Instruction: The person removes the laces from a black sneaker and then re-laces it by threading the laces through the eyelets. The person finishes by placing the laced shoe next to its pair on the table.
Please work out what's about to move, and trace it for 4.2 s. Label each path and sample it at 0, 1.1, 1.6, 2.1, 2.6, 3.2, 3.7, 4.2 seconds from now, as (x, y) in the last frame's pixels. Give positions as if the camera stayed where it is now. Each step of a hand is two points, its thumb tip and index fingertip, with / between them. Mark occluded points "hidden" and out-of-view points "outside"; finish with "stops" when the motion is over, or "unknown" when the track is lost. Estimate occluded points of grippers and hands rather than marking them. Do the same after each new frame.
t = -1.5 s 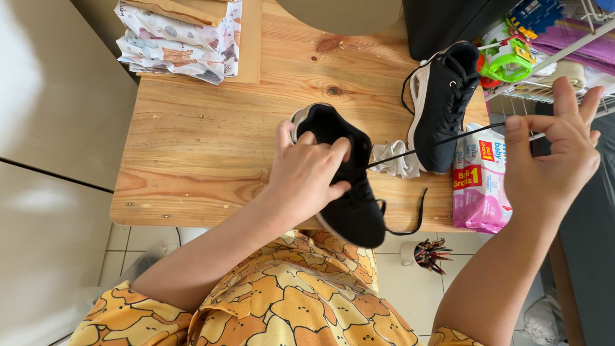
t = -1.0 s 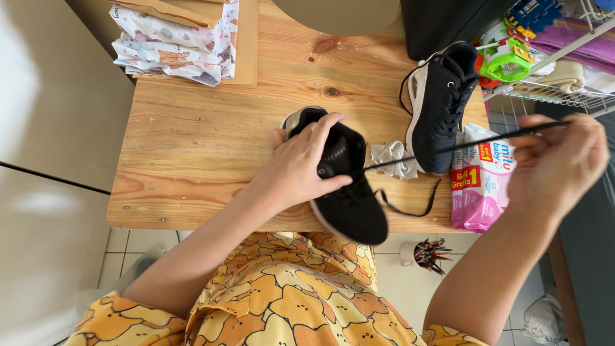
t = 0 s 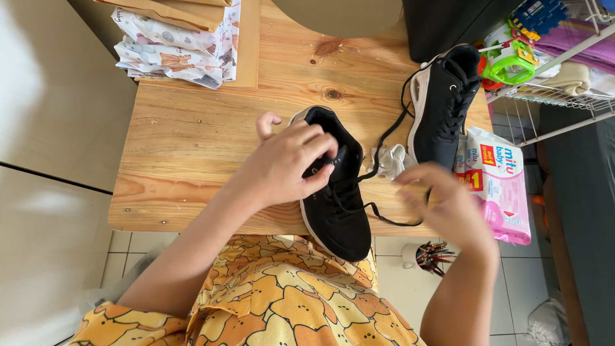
black shoelace: (365, 177) (349, 156) (347, 166) (332, 152) (311, 151) (353, 193) stops
left hand: (328, 170)/(327, 159) (347, 174)/(340, 161) (348, 116)/(360, 117) (300, 31)/(320, 34) outside/(192, 13) (339, 169)/(333, 173) (346, 166)/(339, 169) (347, 172)/(340, 172)
right hand: (398, 191)/(400, 180) (352, 160)/(367, 143) (375, 156)/(381, 151) (365, 166)/(367, 158) (350, 170)/(362, 170) (366, 170)/(365, 176) (363, 168)/(364, 172) (360, 172)/(363, 169)

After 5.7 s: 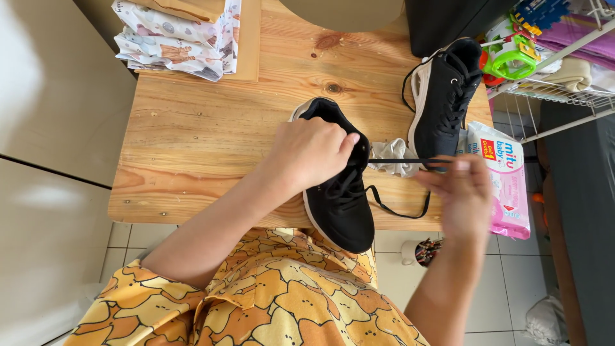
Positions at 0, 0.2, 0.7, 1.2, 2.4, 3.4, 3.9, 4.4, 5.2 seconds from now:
black shoelace: (380, 161) (389, 163) (392, 170) (374, 173) (368, 174) (379, 198) (383, 180) (380, 179) (330, 184)
left hand: (354, 138)/(327, 159) (350, 136)/(322, 156) (352, 140)/(330, 155) (348, 165)/(338, 165) (349, 178)/(344, 170) (327, 166)/(323, 157) (317, 172)/(324, 157) (332, 166)/(318, 136) (308, 174)/(304, 163)
right hand: (460, 160)/(453, 162) (570, 183)/(555, 185) outside (445, 159)/(447, 146) (372, 169)/(378, 168) (424, 217)/(429, 215) (571, 185)/(528, 181) (594, 157)/(586, 146) (342, 164)/(341, 164)

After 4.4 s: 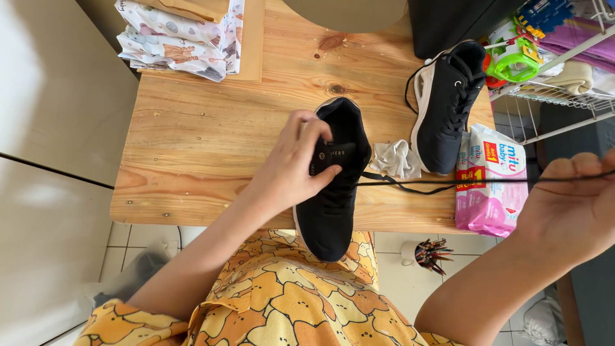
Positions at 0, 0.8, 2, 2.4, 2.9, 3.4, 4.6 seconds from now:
black shoelace: (384, 183) (335, 187) (304, 171) (272, 154) (320, 182) (302, 170) (338, 191)
left hand: (337, 169)/(324, 139) (313, 176)/(309, 165) (274, 174)/(272, 170) (79, 90)/(80, 89) (320, 171)/(310, 167) (300, 166)/(290, 178) (314, 178)/(303, 180)
right hand: (602, 167)/(594, 155) (348, 167)/(346, 167) (333, 191)/(335, 161) (333, 204)/(341, 167) (333, 208)/(340, 166) (333, 208)/(338, 162) (367, 178)/(371, 179)

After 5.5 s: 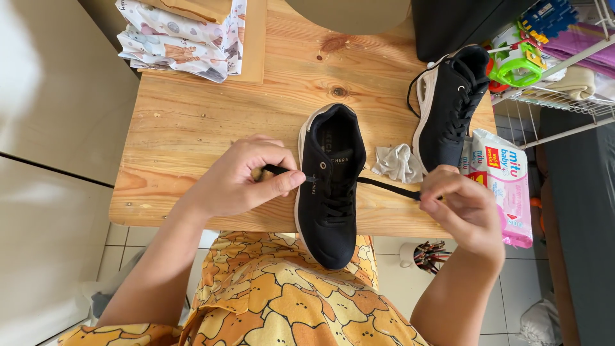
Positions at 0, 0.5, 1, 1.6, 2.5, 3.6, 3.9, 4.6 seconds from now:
black sneaker with white sole: (330, 185) (330, 185) (330, 185) (332, 186) (332, 186) (330, 203) stops
black shoelace: (351, 185) (351, 183) (349, 181) (342, 188) (350, 187) (350, 210) (350, 210) (351, 215)
left hand: (303, 182)/(288, 188) (217, 138)/(268, 138) (98, 126)/(76, 101) (321, 168)/(331, 155) (281, 114)/(300, 96) (314, 153)/(324, 145) (319, 157)/(329, 148) (325, 186)/(345, 172)
right hand: (428, 205)/(430, 202) (574, 229)/(563, 209) outside (355, 179)/(363, 168) (502, 149)/(504, 160) (522, 188)/(539, 179) (511, 188)/(532, 183) (388, 186)/(390, 178)

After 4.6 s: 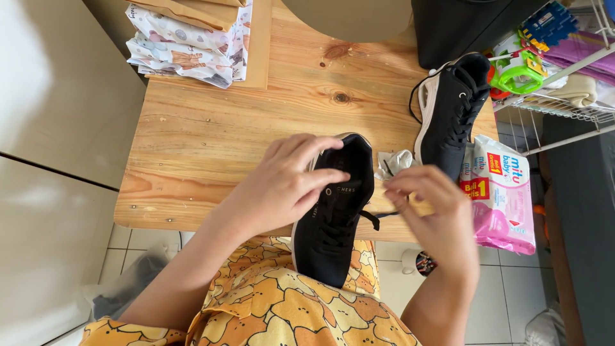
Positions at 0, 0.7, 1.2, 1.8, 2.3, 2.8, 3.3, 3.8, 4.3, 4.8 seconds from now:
black shoelace: (351, 219) (331, 207) (337, 214) (342, 211) (334, 198) (355, 199) (359, 213) (341, 205) (362, 193) (375, 209)
left hand: (325, 190)/(345, 176) (313, 189)/(315, 184) (315, 189)/(317, 182) (317, 181)/(323, 176) (318, 189)/(329, 173) (310, 184)/(322, 179) (320, 184)/(329, 172) (323, 187)/(332, 171) stops
right hand: (388, 191)/(390, 183) (330, 209)/(333, 198) (349, 226)/(349, 213) (357, 231)/(361, 222) (348, 193)/(339, 188) (373, 195)/(372, 193) (387, 224)/(385, 226) (342, 197)/(346, 195) (419, 187)/(410, 191) (546, 203)/(513, 221)

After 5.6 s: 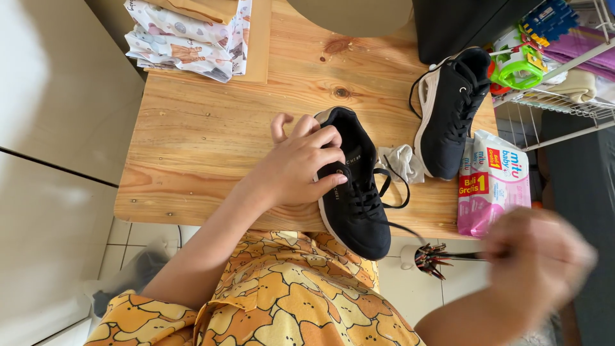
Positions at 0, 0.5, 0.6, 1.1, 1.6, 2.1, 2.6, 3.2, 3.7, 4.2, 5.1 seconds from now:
black shoelace: (381, 202) (367, 191) (367, 191) (366, 186) (363, 193) (357, 205) (376, 175) (378, 174) (354, 197) (353, 198) (349, 195)
left hand: (342, 180)/(335, 167) (345, 179)/(338, 165) (345, 179)/(338, 166) (344, 180)/(339, 170) (336, 194)/(342, 172) (333, 194)/(342, 183) (325, 194)/(337, 187) (336, 201)/(350, 177) (338, 198)/(336, 197) (341, 207)/(341, 198) (333, 206)/(325, 196)
right hand: (532, 226)/(507, 230) (348, 195)/(356, 197) (347, 192)/(357, 198) (339, 183)/(348, 192) (345, 196)/(364, 182) (354, 188)/(358, 183) (542, 113)/(553, 112) (541, 86)/(551, 69) (356, 202)/(360, 194) (353, 204)/(354, 194) (348, 198)/(349, 191)

